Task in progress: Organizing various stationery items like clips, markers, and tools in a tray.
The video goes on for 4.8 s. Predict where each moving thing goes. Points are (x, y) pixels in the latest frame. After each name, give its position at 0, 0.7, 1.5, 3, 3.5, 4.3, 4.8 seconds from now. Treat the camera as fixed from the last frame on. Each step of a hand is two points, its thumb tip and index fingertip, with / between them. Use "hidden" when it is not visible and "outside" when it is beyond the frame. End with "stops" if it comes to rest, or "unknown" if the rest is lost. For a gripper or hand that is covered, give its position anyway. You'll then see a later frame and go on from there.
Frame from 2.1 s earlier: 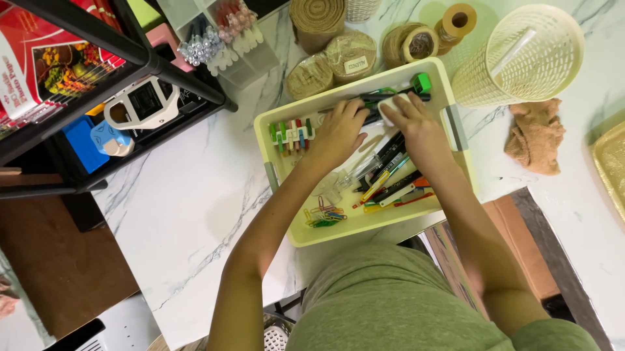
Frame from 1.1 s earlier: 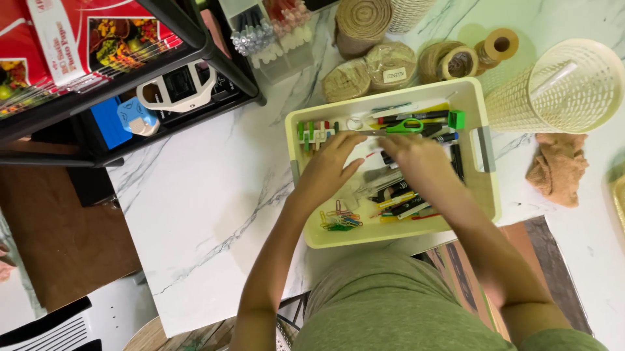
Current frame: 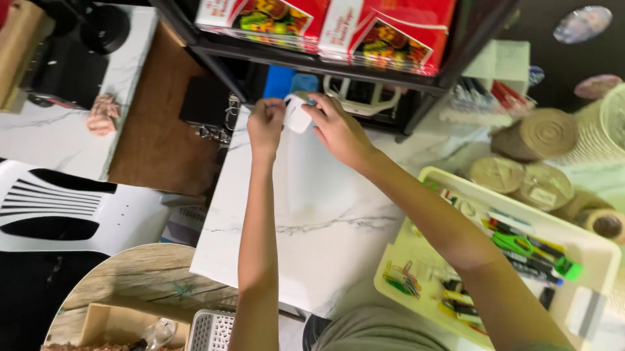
small white corner punch: (297, 113) hidden hidden (285, 25) stops
clear plastic clip: hidden hidden hidden hidden (426, 240) (508, 262) (530, 272)
left hand: (283, 105)/(281, 103) (288, 45)/(278, 36) (300, 58)/(289, 43) (371, 206)/(372, 188) (416, 251)/(426, 239) (525, 270)/(527, 256) (560, 279)/(564, 263)
right hand: (317, 131)/(305, 110) (306, 110)/(297, 93) (312, 103)/(304, 94) (390, 212)/(384, 191) (460, 273)/(460, 257) (561, 317)/(585, 299) (600, 320)/(624, 314)

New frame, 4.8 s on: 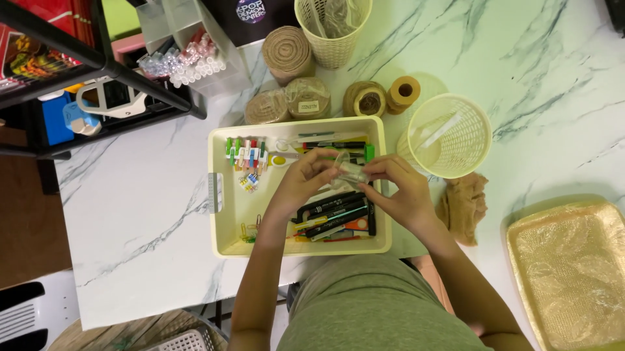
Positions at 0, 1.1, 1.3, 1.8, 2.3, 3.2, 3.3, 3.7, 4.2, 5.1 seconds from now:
clear plastic clip: (350, 173) (442, 141) (432, 143) stops
green-handled scissors: (319, 153) (319, 153) (323, 154) (331, 157) (326, 163) (301, 152) (298, 147) (295, 146) (338, 163) (372, 165)
white scissors: (284, 145) (284, 145) (284, 145) (284, 145) hidden hidden hidden (320, 175) (369, 175) (411, 187)
left hand: (334, 171)/(339, 155) (356, 175)/(362, 165) (350, 172)/(355, 161) (322, 171)/(323, 157) (315, 173)/(320, 157) (297, 164)/(291, 155) (297, 160)/(290, 151) (295, 158)/(290, 143) (346, 178)/(342, 146) (410, 194)/(415, 177)
right hand: (361, 186)/(366, 171) (443, 147)/(459, 136) (452, 146)/(466, 135) (352, 181)/(348, 173) (351, 198)/(347, 197) (338, 170)/(338, 168) (335, 171)/(335, 167) (339, 180)/(342, 170) (396, 169)/(398, 164) (412, 211)/(418, 198)

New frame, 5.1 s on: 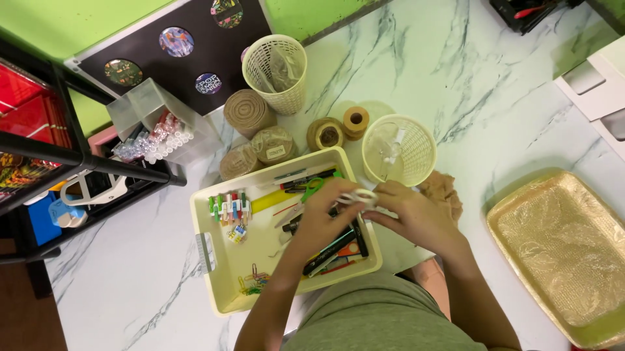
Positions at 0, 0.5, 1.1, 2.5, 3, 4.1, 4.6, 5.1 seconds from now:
white scissors: (363, 198) (423, 146) (405, 141) stops
long white craft knife: hidden hidden hidden (369, 176) (386, 154) (356, 143) stops
left hand: (360, 205)/(359, 188) (344, 193)/(339, 162) (307, 190)/(306, 176) (332, 203)/(335, 186) (334, 214)/(336, 199) (303, 219)/(304, 215) (288, 213)/(292, 206) (290, 209)/(291, 198)
right hand: (367, 220)/(371, 206) (417, 147)/(421, 138) (382, 170)/(376, 161) (380, 176)/(380, 165) (382, 160)/(385, 147) (330, 235)/(311, 220) (312, 227)/(309, 223) (318, 216)/(311, 208)

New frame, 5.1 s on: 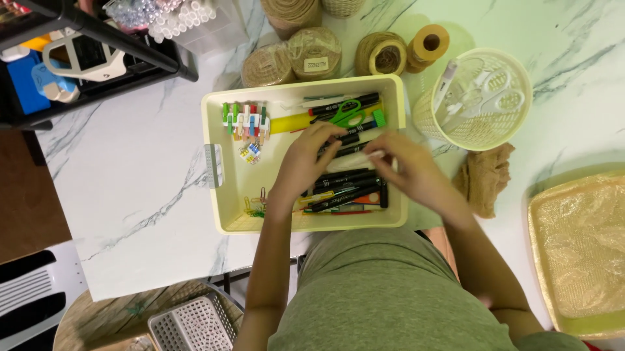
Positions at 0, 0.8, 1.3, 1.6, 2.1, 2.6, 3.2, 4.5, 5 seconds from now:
white pen-shaped tool: (353, 160) (472, 90) (476, 77) (469, 83) (457, 93) stops
black marker: hidden hidden hidden hidden hidden hidden (334, 153) (269, 144) (263, 155)
black marker: hidden hidden hidden hidden hidden hidden hidden (321, 177) (326, 158)
left hand: (339, 146)/(343, 133) (389, 162)/(392, 152) (389, 162)/(391, 153) (386, 160)/(387, 153) (357, 204)/(372, 170) (342, 170)/(346, 147) (328, 162)/(329, 150) (260, 146)/(255, 138) (233, 147)/(252, 146)
right hand: (372, 163)/(368, 152) (468, 96)/(482, 72) (470, 78)/(478, 64) (471, 80)/(486, 42) (384, 183)/(376, 166) (377, 189)/(367, 174) (357, 163)/(354, 161) (328, 172)/(326, 169) (318, 159)/(315, 150)

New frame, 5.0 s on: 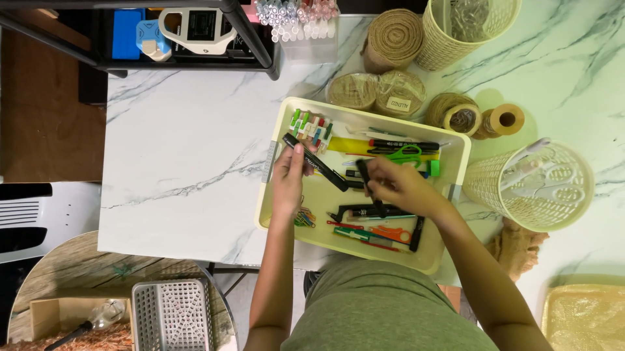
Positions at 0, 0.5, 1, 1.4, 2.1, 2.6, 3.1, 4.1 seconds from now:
black marker: (315, 163) (356, 177) (300, 97) (283, 62) (290, 49) stops
black marker: (370, 186) (368, 174) (352, 98) (313, 58) (299, 46) stops
black marker with blue end: (382, 187) (382, 187) (382, 187) (382, 187) (382, 187) (369, 188) (362, 190) (417, 177)
left hand: (298, 148)/(313, 152) (361, 171)/(360, 160) (305, 115)/(300, 98) (288, 74)/(283, 58) (292, 75)/(290, 62) (360, 185)/(360, 175) (353, 189)/(359, 177) (373, 170)/(370, 162)
right hand: (371, 187)/(369, 177) (371, 181)/(369, 157) (356, 107)/(358, 88) (316, 72)/(325, 60) (312, 77)/(313, 69) (387, 192)/(386, 186) (383, 198)/(380, 194) (419, 183)/(424, 170)

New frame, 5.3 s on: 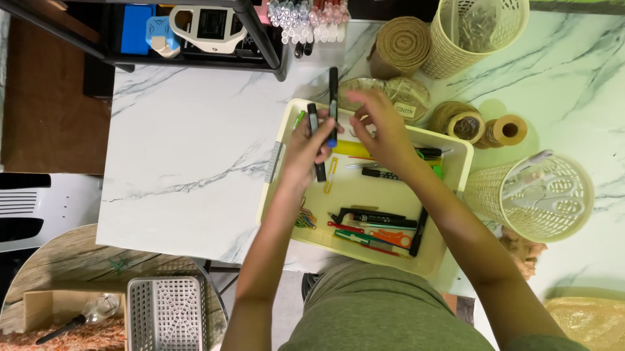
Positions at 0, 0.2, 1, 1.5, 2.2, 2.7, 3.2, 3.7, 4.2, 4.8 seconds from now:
black marker with blue end: (333, 107) (328, 80) (354, 72) (336, 63) (333, 56) (333, 56) (333, 56) (336, 54) (330, 90) (336, 98)
black marker with white lettering: (316, 142) (314, 115) (305, 119) (313, 120) (313, 120) (311, 110) (331, 117) (308, 122) (302, 122) (316, 110)
left hand: (330, 123)/(329, 115) (325, 91)/(326, 86) (309, 105)/(315, 94) (316, 106)/(325, 95) (315, 105)/(325, 95) (304, 100)/(317, 92) (321, 107)/(332, 98) (304, 99)/(319, 97) (310, 102)/(313, 96) (327, 114)/(321, 98)
right hand: (353, 121)/(348, 94) (336, 137)/(321, 118) (362, 75)/(368, 60) (342, 80)/(334, 65) (338, 76)/(339, 66) (319, 136)/(323, 120) (341, 132)/(340, 126) (341, 72)/(334, 62) (363, 106)/(370, 93) (330, 107)/(332, 92)

